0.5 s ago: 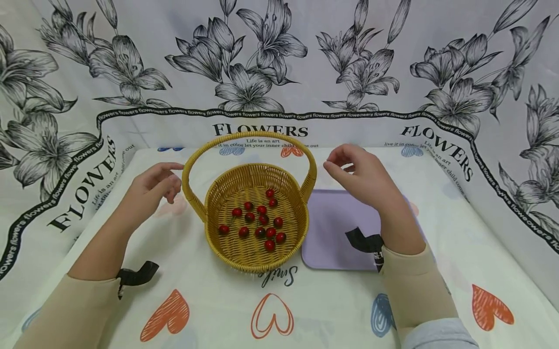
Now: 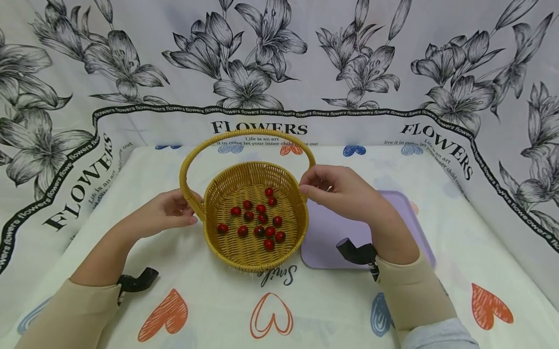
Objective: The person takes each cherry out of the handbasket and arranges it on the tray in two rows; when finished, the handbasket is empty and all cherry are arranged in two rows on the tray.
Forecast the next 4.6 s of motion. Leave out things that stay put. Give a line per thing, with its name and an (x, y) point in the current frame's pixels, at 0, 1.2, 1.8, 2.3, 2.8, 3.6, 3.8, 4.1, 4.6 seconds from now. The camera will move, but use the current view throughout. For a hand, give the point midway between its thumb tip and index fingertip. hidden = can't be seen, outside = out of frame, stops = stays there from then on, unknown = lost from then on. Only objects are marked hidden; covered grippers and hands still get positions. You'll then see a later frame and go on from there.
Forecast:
red cherry: (278, 221) hidden (274, 205) (303, 188) (332, 170) (318, 186) (314, 189) (312, 192) hidden
right hand: (295, 191) (267, 223) (265, 208) (295, 192) (324, 173) (305, 193) stops

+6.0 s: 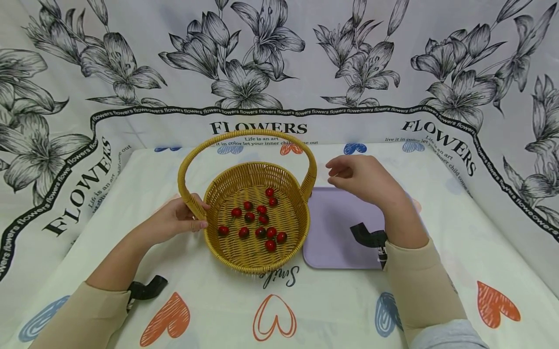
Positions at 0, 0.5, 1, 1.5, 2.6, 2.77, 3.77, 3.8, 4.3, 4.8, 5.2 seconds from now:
red cherry: (281, 238) (281, 238) (281, 238) hidden (281, 211) (286, 206) (337, 172) (336, 173) (324, 184) (319, 190) (319, 191)
right hand: (323, 176) (311, 181) (274, 215) (272, 238) (272, 216) (278, 211) (331, 174) (331, 175) (318, 186) (314, 192) (315, 192)

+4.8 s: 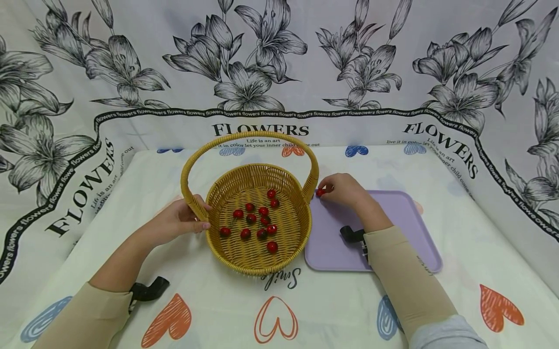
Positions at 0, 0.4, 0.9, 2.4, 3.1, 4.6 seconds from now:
right hand: (315, 194) (316, 194) (315, 195) (326, 164) (298, 194) (264, 232)

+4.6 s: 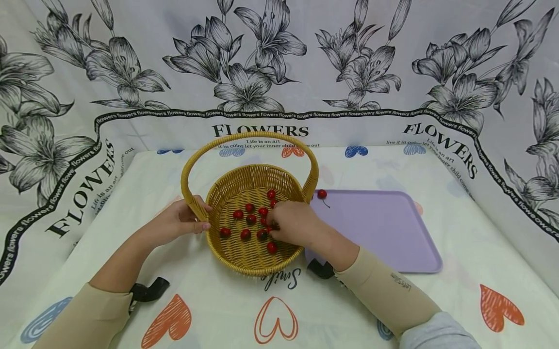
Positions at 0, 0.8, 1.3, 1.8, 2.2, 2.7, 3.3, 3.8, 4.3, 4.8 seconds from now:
red cherry: (273, 228) (288, 196) (329, 173) (347, 165) (344, 177) (337, 193) stops
right hand: (264, 233) (279, 199) (323, 174) (342, 166) (339, 179) (332, 194) (333, 194) (337, 174) (337, 161) (323, 175)

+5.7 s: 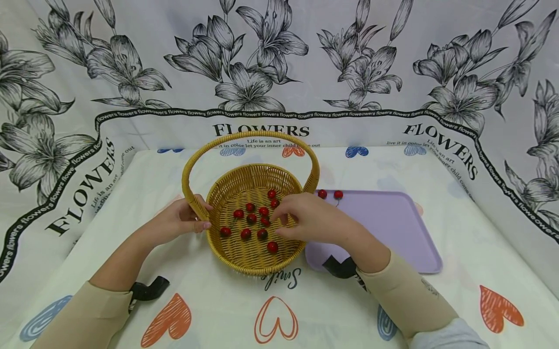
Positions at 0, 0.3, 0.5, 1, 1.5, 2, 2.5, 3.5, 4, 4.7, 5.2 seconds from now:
red cherry: (273, 247) (273, 247) (271, 246) (267, 237) (274, 213) (308, 188) (348, 165) (356, 187) (352, 193) stops
right hand: (267, 231) (262, 242) (265, 251) (261, 240) (266, 216) (302, 189) (343, 166) (352, 189) (348, 195) (347, 195) (350, 188)

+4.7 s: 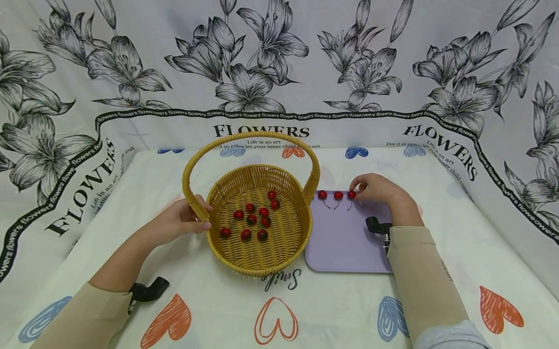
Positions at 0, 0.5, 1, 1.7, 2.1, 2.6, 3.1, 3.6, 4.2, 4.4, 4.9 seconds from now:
right hand: (348, 196) (350, 189) (349, 175) (325, 190) (296, 215) (266, 232) (254, 242) (257, 237) stops

